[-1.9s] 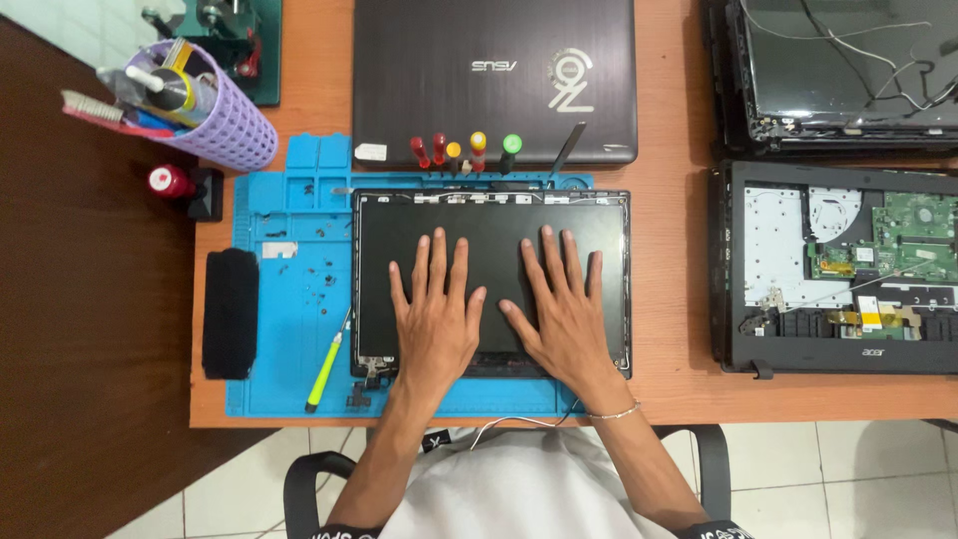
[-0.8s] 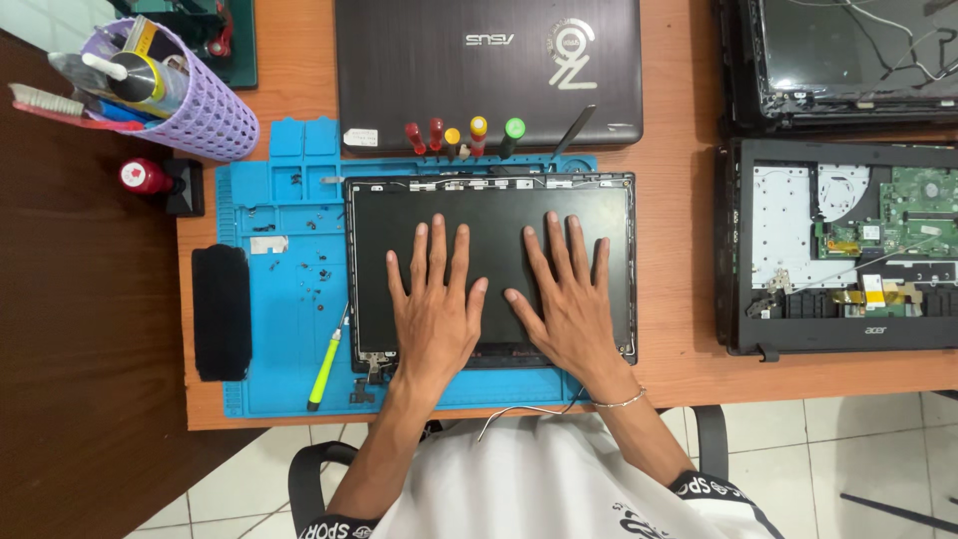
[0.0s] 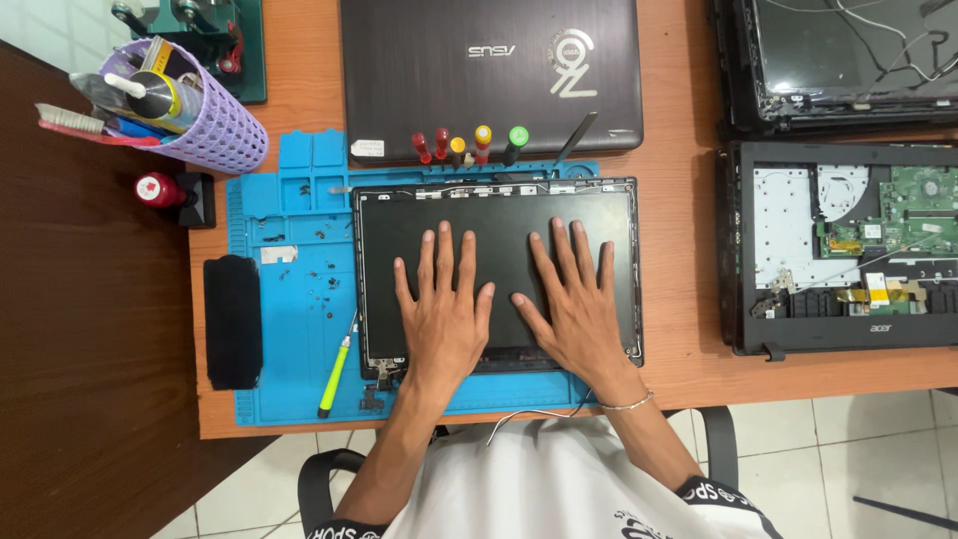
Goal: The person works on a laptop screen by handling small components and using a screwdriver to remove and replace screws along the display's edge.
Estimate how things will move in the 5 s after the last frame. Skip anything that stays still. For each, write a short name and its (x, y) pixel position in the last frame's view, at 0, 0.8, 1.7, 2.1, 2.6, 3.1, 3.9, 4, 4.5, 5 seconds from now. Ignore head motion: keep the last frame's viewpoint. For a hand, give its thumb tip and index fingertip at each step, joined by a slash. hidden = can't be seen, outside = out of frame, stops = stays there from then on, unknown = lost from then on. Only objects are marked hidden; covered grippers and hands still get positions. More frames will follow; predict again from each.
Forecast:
lime green screwdriver: (338, 368) (318, 364) (316, 339) (326, 340) (348, 317) (342, 312) (306, 313) (305, 322) (322, 334) (329, 334)
left hand: (492, 288)/(468, 235) (331, 337)/(325, 330) (312, 356)/(310, 352) (328, 346)/(328, 351) (346, 323)/(350, 311) (340, 322)/(360, 327) (303, 330)/(307, 318) (308, 333)/(304, 323) (333, 335)/(321, 330) (335, 331)/(325, 326)
right hand: (505, 289)/(529, 219) (516, 285)/(522, 281) (483, 296)/(493, 292) (492, 301)/(495, 289) (611, 281)/(634, 239) (638, 298)/(667, 239) (535, 276)/(540, 243) (507, 283)/(508, 251) (466, 304)/(467, 270) (493, 309)/(494, 275)

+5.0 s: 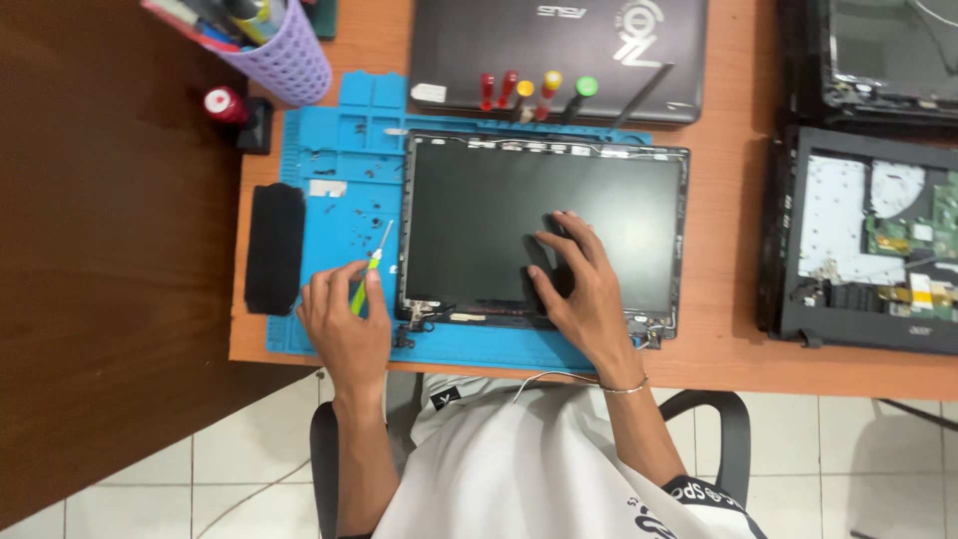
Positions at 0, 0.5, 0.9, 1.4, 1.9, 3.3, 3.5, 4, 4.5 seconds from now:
lime green screwdriver: (370, 274) (391, 278) stops
metal hinge with long thin bracket: (873, 273) (873, 273) (873, 273) (873, 273) (873, 273) (844, 290) (845, 287) (915, 287) (732, 263)
left hand: (374, 275)/(365, 268) (455, 258)/(453, 256) (472, 263)/(470, 265) (375, 295)/(357, 281) (444, 261)/(438, 272) (852, 314)/(865, 279) (844, 312)/(835, 299) (846, 319)/(831, 311) (688, 347)/(673, 347)
right hand: (534, 271)/(540, 235) (603, 285)/(612, 255) (671, 293)/(672, 268) (708, 286)/(695, 264) (705, 291)/(711, 271) outside outside outside (784, 262)/(850, 197)

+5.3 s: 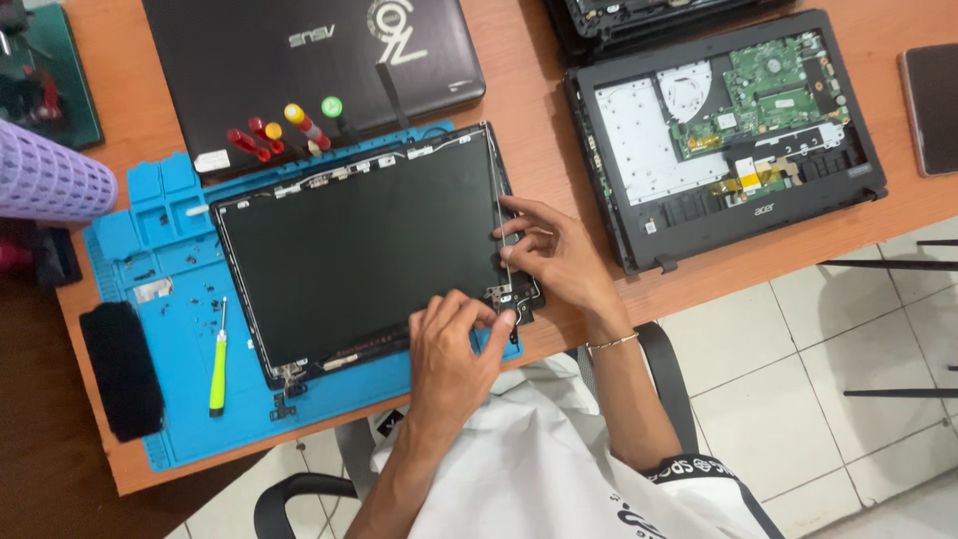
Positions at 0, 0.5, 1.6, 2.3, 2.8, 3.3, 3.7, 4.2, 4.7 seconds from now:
metal hinge with long thin bracket: (498, 232) (521, 240) (514, 237) stops
left hand: (511, 318)/(492, 330) (511, 308)/(514, 286) (519, 314)/(522, 297) (512, 310)/(519, 300) (517, 308)/(522, 298) (510, 310)/(519, 299) (509, 310)/(518, 299) (508, 309)/(515, 298) (499, 303)/(505, 294)
right hand: (510, 257)/(503, 201) (533, 266)/(523, 213) (526, 266)/(515, 224) (535, 280)/(533, 248) (539, 278)/(536, 254) (535, 270)/(535, 256) (528, 247)/(533, 238) (518, 221)/(524, 215) (514, 222)/(522, 209)

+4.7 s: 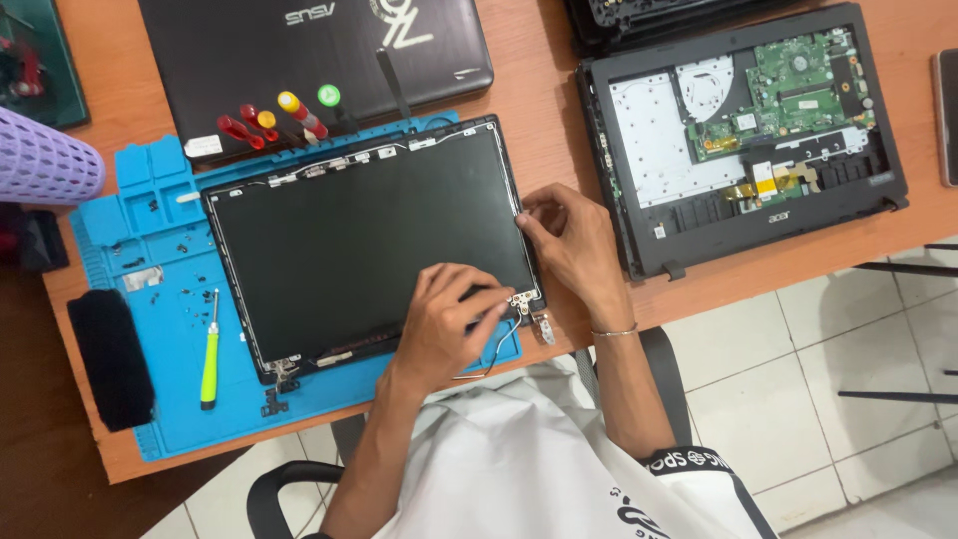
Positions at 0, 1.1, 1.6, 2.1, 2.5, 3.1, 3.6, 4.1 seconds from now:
lime green screwdriver: (211, 356) (182, 371) (184, 366) (145, 371) (144, 371) (197, 351) (238, 308) (319, 234)
metal hinge with long thin bracket: (518, 228) (494, 230) stops
left hand: (501, 306)/(507, 296) (200, 370)/(180, 361) (192, 373)/(186, 374) (151, 381)/(148, 379) (146, 387)/(138, 383) (195, 367)/(185, 358) (236, 326)/(226, 306) (313, 246)/(304, 229)
right hand: (520, 219)/(529, 206) (333, 298)/(330, 291) (255, 320)/(254, 306) (229, 324)/(229, 308) (226, 321)/(219, 302) (270, 302)/(270, 294) (331, 276)/(329, 267) (440, 227)/(431, 193)

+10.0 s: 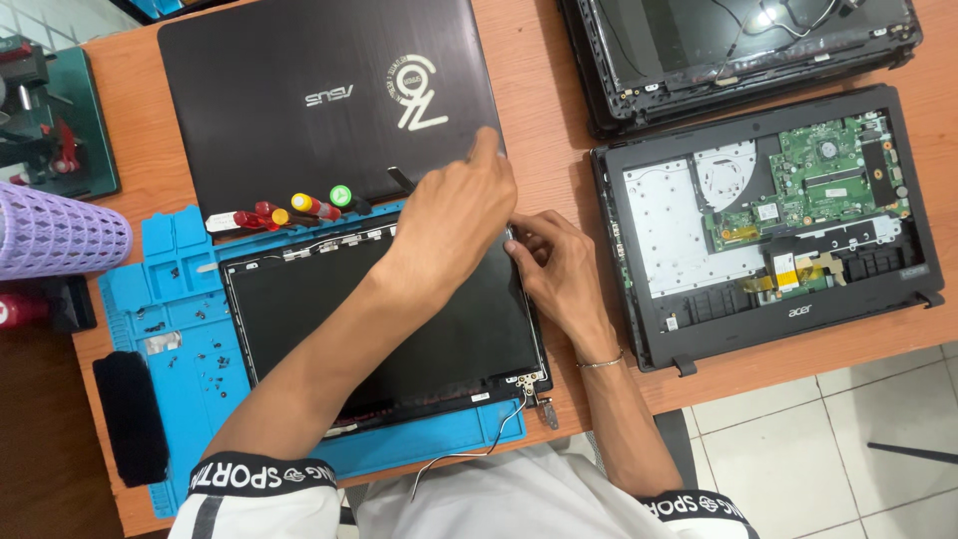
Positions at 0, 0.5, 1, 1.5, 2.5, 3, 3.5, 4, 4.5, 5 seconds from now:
left hand: (474, 191)/(473, 177) (486, 200)/(486, 187) (490, 204)/(487, 199) (477, 201)/(478, 183) (479, 197)/(479, 185) (483, 210)/(479, 190) (491, 200)/(489, 184) (501, 196)/(499, 183) (493, 217)/(492, 191) (494, 202)/(492, 188)

